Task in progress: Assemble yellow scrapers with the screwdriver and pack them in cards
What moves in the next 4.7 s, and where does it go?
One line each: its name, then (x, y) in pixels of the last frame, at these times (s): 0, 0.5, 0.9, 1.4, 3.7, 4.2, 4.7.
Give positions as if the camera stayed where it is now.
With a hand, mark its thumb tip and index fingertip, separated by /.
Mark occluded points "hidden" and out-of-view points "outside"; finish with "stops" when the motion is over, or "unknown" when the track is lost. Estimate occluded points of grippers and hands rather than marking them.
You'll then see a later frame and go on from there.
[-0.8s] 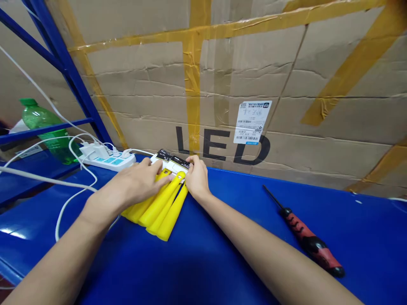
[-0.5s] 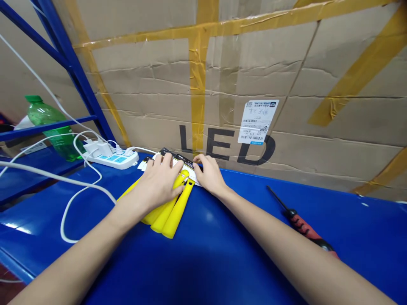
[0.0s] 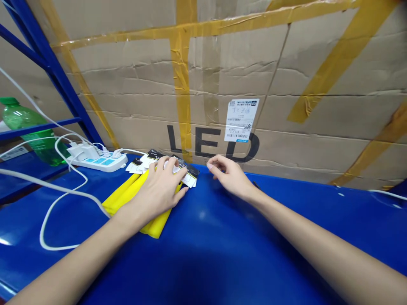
left hand: (187, 185)/(184, 177) (240, 210)/(236, 205) (249, 204)/(241, 206) (242, 201)/(240, 205) stops
right hand: (208, 165)/(207, 167) (281, 188)/(296, 205) (281, 193)/(299, 213) (275, 196)/(293, 213) unknown

